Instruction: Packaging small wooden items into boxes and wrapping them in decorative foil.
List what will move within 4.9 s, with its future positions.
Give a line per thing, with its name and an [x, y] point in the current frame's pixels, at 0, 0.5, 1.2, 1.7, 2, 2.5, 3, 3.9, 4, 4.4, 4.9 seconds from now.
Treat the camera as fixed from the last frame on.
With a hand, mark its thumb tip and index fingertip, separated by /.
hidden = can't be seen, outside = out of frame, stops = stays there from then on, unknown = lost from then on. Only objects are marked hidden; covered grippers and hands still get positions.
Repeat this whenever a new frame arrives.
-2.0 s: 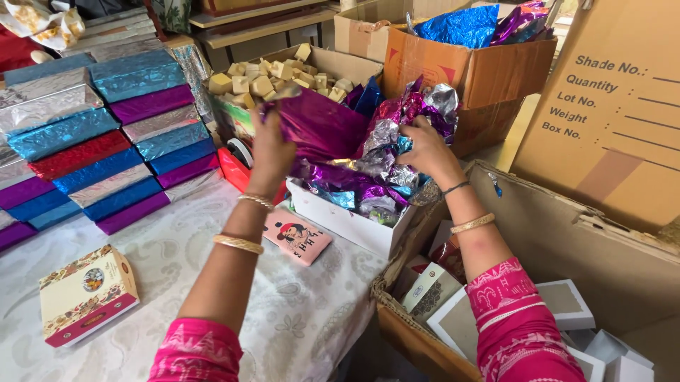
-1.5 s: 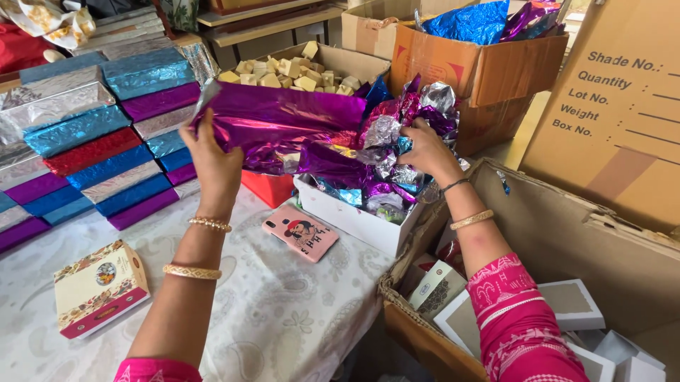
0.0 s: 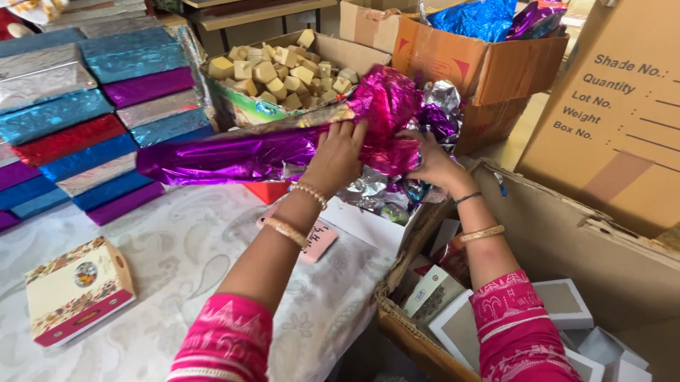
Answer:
purple foil sheet: [239, 156] [244, 147] [295, 185] [295, 174] [284, 180] [281, 169] [278, 164] [292, 174] [290, 174] [233, 172] [209, 207]
pink foil sheet with silver back: [385, 119] [375, 111] [382, 163] [374, 169] [367, 167] [323, 149] [333, 149] [352, 143] [350, 141] [339, 141] [319, 146]
crumpled light blue foil: [416, 145] [438, 134] [384, 121] [364, 118] [363, 119] [365, 126] [365, 126] [387, 116] [386, 114] stops
left hand: [355, 155]/[366, 122] [375, 173]/[385, 127] [367, 155]/[376, 157] [322, 205]/[324, 188] [299, 213]/[306, 204] [293, 207]/[285, 200] [265, 180]/[262, 183] [275, 159]/[261, 154] [270, 158]/[262, 152] [209, 132]/[198, 133] [170, 170]/[162, 171]
right hand: [406, 179]/[394, 143] [417, 155]/[433, 112] [389, 151]/[396, 117] [374, 164]/[369, 139] [378, 166]/[370, 133] [328, 205]/[332, 195] [362, 148]/[357, 169] [382, 166]/[362, 155] [381, 166]/[362, 156] [382, 163]/[367, 149] [374, 160]/[363, 139]

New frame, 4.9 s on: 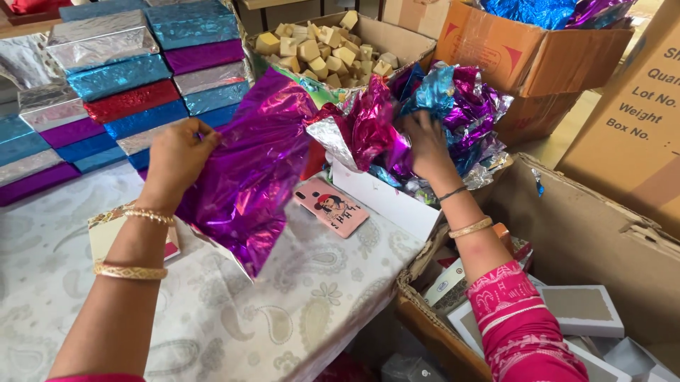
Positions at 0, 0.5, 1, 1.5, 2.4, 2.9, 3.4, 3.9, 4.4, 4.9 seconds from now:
purple foil sheet: [250, 175] [291, 204] [309, 230] [321, 232] [352, 264] [360, 259] [363, 256] [356, 257] [334, 249] [327, 224]
pink foil sheet with silver back: [359, 127] [346, 135] [363, 132] [363, 134] [357, 144] [360, 139] [361, 139] [434, 105] [416, 134] [399, 146]
crumpled light blue foil: [436, 95] [420, 105] stops
left hand: [219, 135]/[210, 136] [252, 178]/[244, 177] [259, 195]/[252, 192] [274, 214]/[268, 212] [324, 212]/[317, 188] [380, 250]/[365, 203] [388, 260]/[374, 209] [379, 250]/[360, 212] [352, 230]/[347, 207] [350, 155]/[330, 142]
right hand: [413, 147]/[404, 124] [340, 173]/[328, 136] [380, 148]/[370, 133] [386, 149]/[370, 137] [376, 156]/[367, 141] [366, 151]/[368, 124] [381, 151]/[369, 122] [420, 111]/[430, 104] [423, 158]/[417, 156] [403, 168]/[406, 145]

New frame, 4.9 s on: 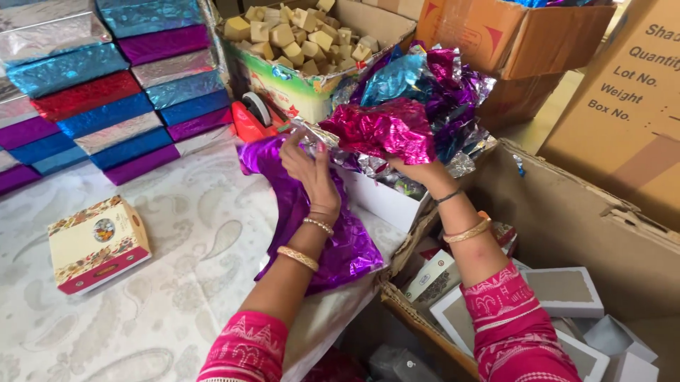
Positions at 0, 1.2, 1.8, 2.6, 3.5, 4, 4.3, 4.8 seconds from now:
purple foil sheet: [313, 218] [313, 218] [313, 218] [313, 218] [247, 315] [250, 285] [250, 264] [214, 263]
pink foil sheet with silver back: [377, 133] [400, 112] [369, 135] [309, 153] [212, 190] stops
smooth pale oval stone: hidden hidden [442, 103] [380, 151] stops
left hand: [323, 145]/[303, 132] [399, 168]/[402, 126] [397, 170]/[395, 143] [348, 129]/[346, 131] [257, 332]/[255, 290] [284, 360]/[279, 307] [293, 378]/[287, 318] [264, 339]/[260, 299]
right hand: [384, 154]/[386, 130] [416, 161]/[414, 151] [467, 104]/[467, 81] [393, 104]/[402, 105] [227, 246]/[228, 219] [202, 206]/[211, 192] [184, 190]/[186, 174] [161, 192]/[162, 159]

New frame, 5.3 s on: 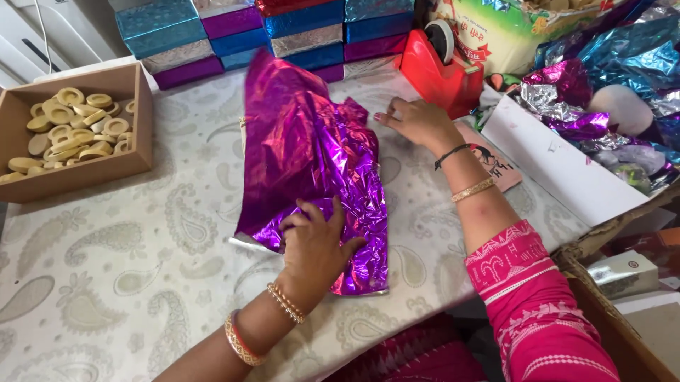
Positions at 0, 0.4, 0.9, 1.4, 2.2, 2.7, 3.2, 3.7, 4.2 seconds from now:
purple foil sheet: [317, 180] [307, 205] [323, 228] [323, 232] [334, 248] [328, 252] stops
left hand: [363, 240]/[335, 194] [363, 269]/[331, 213] [352, 219]/[334, 182] [350, 219]/[334, 180] [344, 233]/[332, 185] [343, 233]/[331, 187] [344, 234]/[328, 192] [344, 234]/[345, 183] [343, 234]/[345, 191]
right hand: [379, 118]/[396, 116] [343, 137]/[339, 108] [346, 150]/[351, 145] [357, 148]/[361, 138] [364, 173]/[357, 166] [361, 174]/[359, 162] [361, 171]/[351, 161] [363, 177]/[355, 163] [356, 174]/[356, 160]

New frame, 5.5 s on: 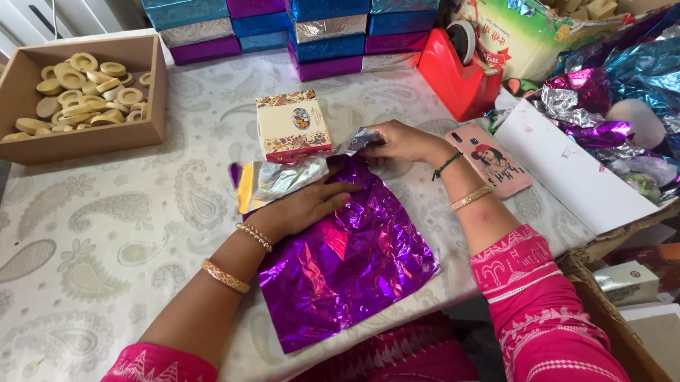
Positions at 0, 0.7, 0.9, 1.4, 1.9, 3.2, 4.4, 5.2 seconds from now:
left hand: [349, 205]/[358, 185] [345, 210]/[354, 173] stops
right hand: [364, 155]/[359, 151] [373, 183]/[379, 168] [374, 182]/[375, 169] [376, 182]/[369, 175] [378, 181]/[369, 171] [376, 180]/[372, 169] [379, 181]/[370, 175] [378, 180]/[373, 175]

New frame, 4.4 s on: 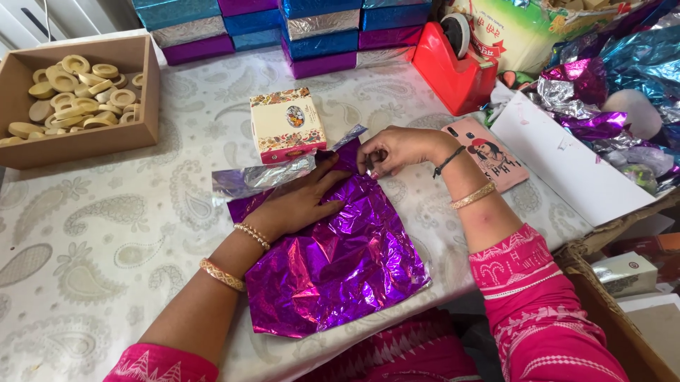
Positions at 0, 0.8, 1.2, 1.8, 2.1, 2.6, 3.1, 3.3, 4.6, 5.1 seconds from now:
right hand: [375, 179]/[366, 173] [374, 178]/[369, 173] [385, 170]/[381, 164] [371, 173]/[374, 163] [366, 176]/[372, 164] [372, 169]/[372, 167] [372, 182]/[366, 170] [371, 182]/[364, 172] [373, 181]/[368, 167] [373, 179]/[370, 164]

